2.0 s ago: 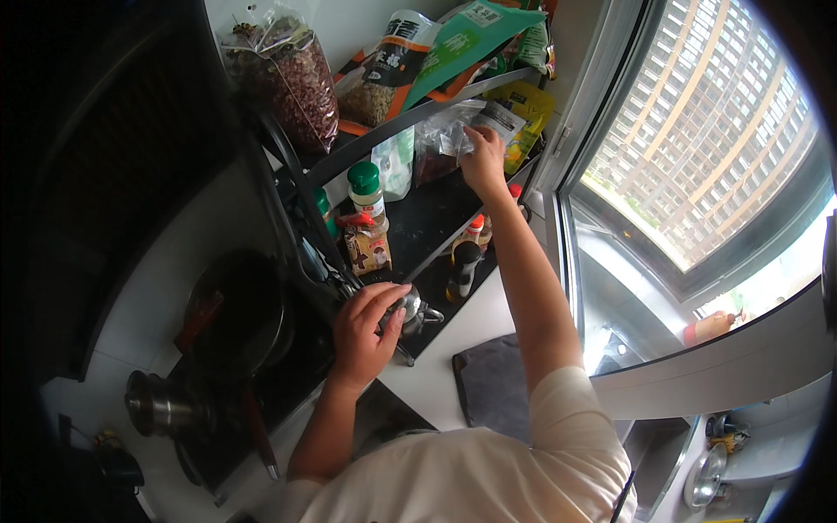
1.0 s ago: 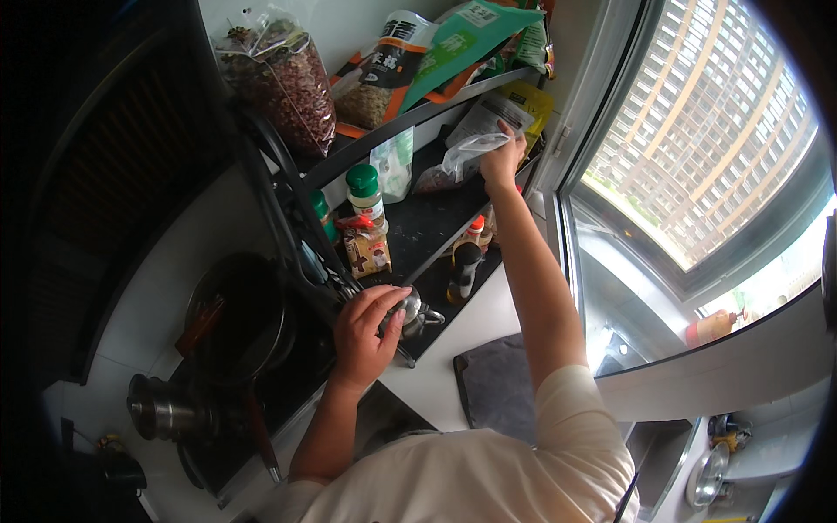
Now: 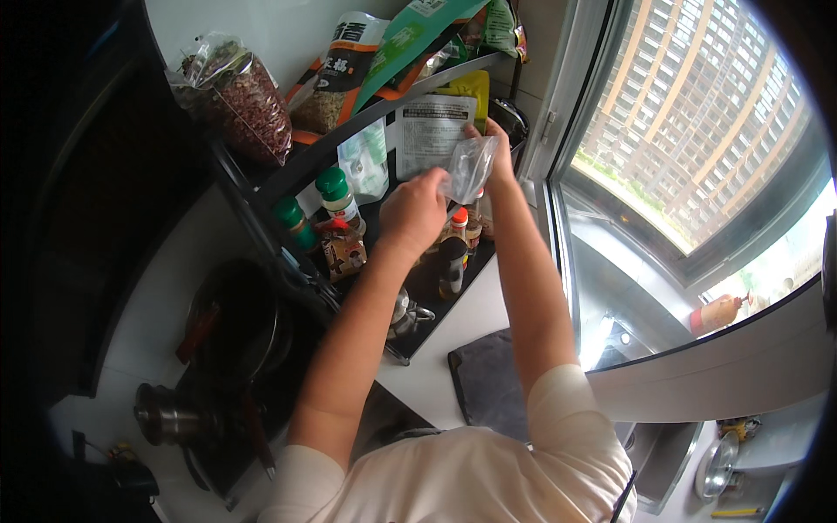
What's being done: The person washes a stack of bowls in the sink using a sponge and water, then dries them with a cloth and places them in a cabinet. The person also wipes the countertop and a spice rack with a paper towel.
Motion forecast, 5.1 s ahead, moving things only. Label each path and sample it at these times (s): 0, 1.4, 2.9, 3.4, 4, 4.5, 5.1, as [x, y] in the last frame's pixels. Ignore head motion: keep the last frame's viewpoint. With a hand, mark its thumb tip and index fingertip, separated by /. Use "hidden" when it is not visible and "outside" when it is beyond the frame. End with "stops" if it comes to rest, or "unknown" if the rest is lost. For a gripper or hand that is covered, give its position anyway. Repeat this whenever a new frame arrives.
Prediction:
clear plastic bag of dried chilies: [466, 173] [406, 144] [414, 147] [407, 152] stops
white printed seasoning packet: [434, 133] [448, 103] [453, 111] stops
red and tan seasoning packet: [343, 248] [343, 248] [343, 248] [343, 248] [346, 224] [353, 222] [323, 228]
left hand: [438, 195]/[441, 175] [403, 172]/[377, 147] [429, 238]/[435, 223] [447, 342]/[456, 342] [389, 378]/[399, 376] [374, 364]/[383, 363] [335, 297]/[305, 264]
right hand: [466, 123]/[463, 118] [416, 127]/[440, 107] [441, 149]/[441, 133] [442, 288]/[402, 280] [366, 225]/[379, 207] [365, 209]/[358, 198] [332, 218]/[322, 206]

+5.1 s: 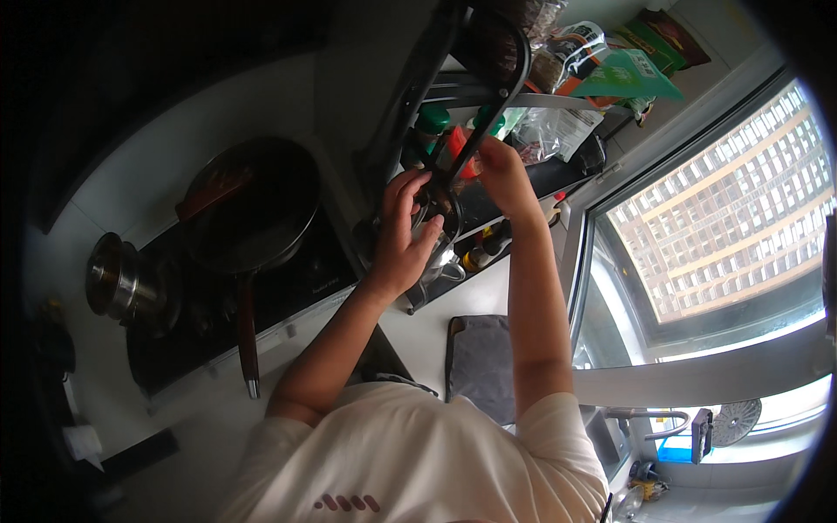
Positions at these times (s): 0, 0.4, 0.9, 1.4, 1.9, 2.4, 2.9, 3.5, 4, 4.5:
red and tan seasoning packet: [462, 154] [464, 159] [449, 168] stops
green-capped spice jar: [488, 124] [488, 124] [488, 124] [473, 133] [468, 127] [468, 127] [468, 127] [468, 127] hidden hidden
left hand: [439, 219]/[430, 175] [433, 219]/[425, 173] [429, 227]/[421, 183] [430, 235]/[424, 189] [423, 235]/[416, 192] [474, 328]/[477, 246] [445, 357]/[459, 283] [417, 449]/[359, 392] [350, 501]/[325, 470] outside/[237, 510]
right hand: [464, 150]/[455, 135] [464, 199]/[464, 162] [454, 194]/[459, 165] [466, 158]/[486, 138] [466, 153]/[480, 138] [484, 303]/[483, 231] [434, 377]/[451, 307] [402, 463]/[364, 441] outside/[310, 515] outside

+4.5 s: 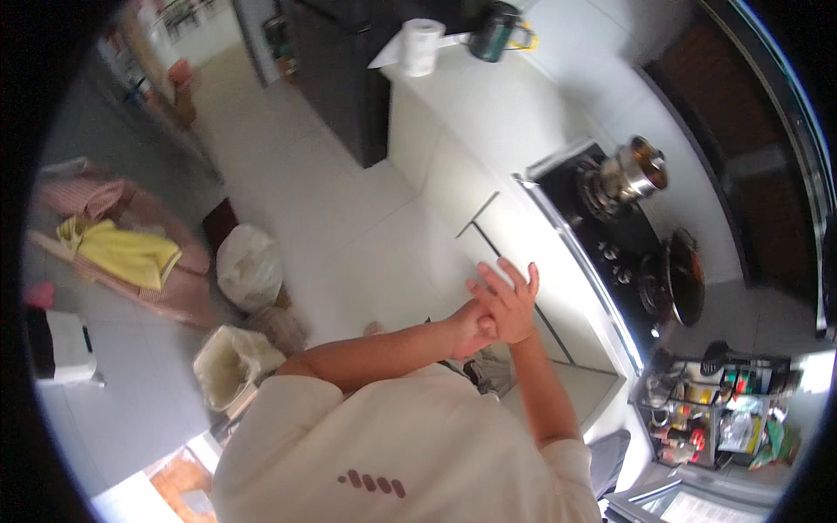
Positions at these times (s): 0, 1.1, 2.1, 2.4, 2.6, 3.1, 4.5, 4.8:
left hand: [497, 294]/[516, 299] [219, 333]/[240, 282] [199, 378]/[195, 372] [208, 337]/[191, 329] [203, 302]/[201, 287] [302, 173]/[307, 163] [383, 36]/[387, 34] [412, 46]/[430, 30]
right hand: [474, 317]/[468, 285] [300, 356]/[258, 331] [230, 393]/[216, 377] [201, 361]/[191, 338] [217, 316]/[210, 296] [313, 159]/[302, 135] [401, 47]/[405, 31] [437, 48]/[426, 36]

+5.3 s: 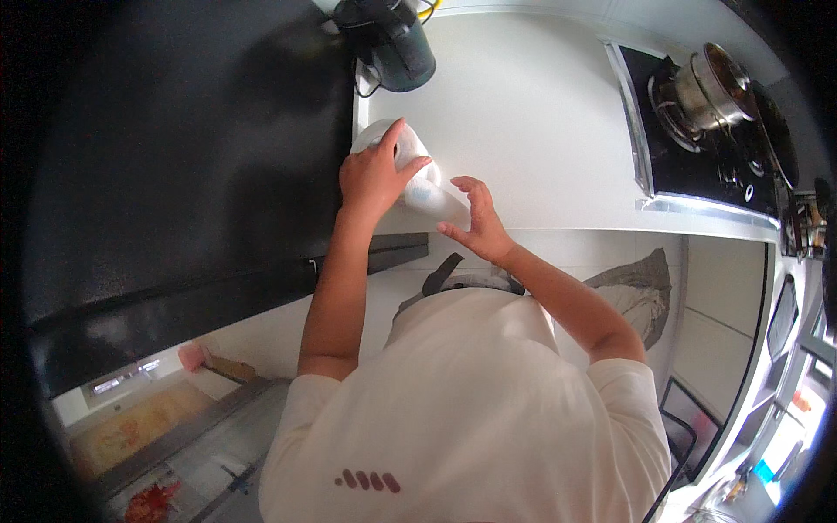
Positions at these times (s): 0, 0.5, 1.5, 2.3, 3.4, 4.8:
white paper towel roll: [399, 160] [394, 171] [399, 174] [396, 173] [369, 165] [369, 165]
white paper towel sheet: [447, 207] [441, 210] [468, 174] [588, 178] [462, 219] [706, 399]
left hand: [426, 161]/[397, 123] [418, 152]/[409, 123] [422, 147]/[408, 138] [413, 154]/[404, 141] [450, 207]/[467, 189] [738, 354]/[728, 358]
right hand: [442, 224]/[455, 182] [432, 187]/[434, 171] [456, 150]/[457, 146] [624, 164]/[618, 168] [539, 208]/[532, 180] [716, 422]/[715, 410]

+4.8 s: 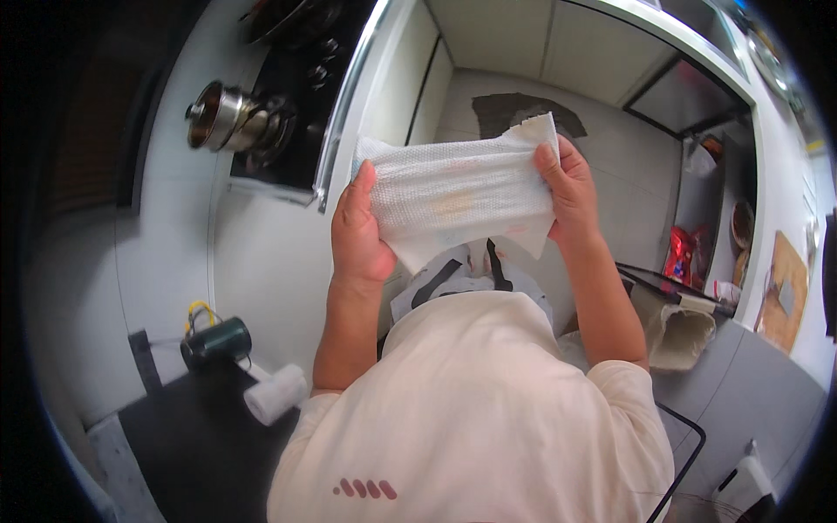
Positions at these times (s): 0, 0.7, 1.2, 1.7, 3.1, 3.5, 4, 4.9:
white paper towel sheet: [458, 196] [499, 57] [558, 21] [639, 7] outside outside [631, 4] outside
left hand: [359, 166]/[395, 160] [429, 16]/[457, 24] outside outside outside outside outside outside
right hand: [541, 143]/[524, 143] [591, 44]/[564, 43] [639, 34]/[613, 28] [691, 29]/[676, 24] outside outside [646, 1]/[640, 2] outside

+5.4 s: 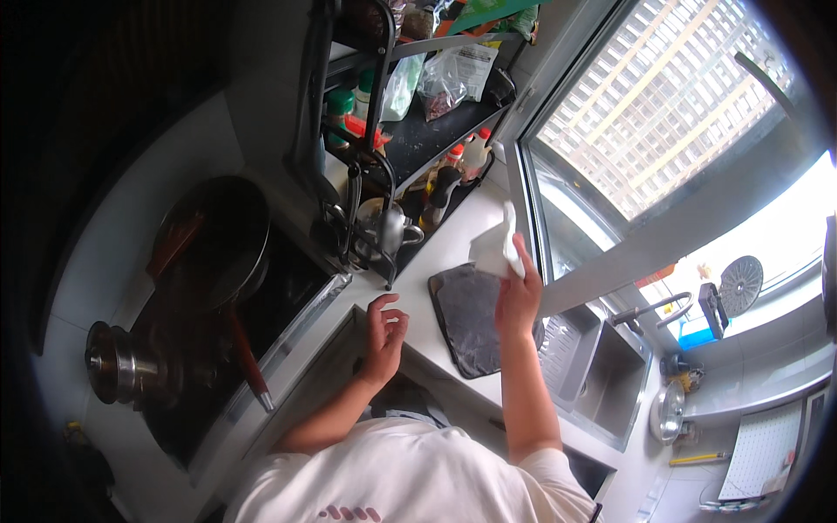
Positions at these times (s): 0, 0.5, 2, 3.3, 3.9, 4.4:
white paper towel sheet: [498, 246] [482, 107] [460, 121] [454, 120] [453, 92] [433, 97]
left hand: [406, 321]/[396, 300] [402, 219]/[400, 199] [424, 183]/[432, 179] stops
right hand: [510, 260]/[514, 238] [486, 120]/[493, 110] [445, 119]/[458, 118] [474, 124]/[452, 116] [469, 91]/[446, 88] [436, 95]/[419, 83]

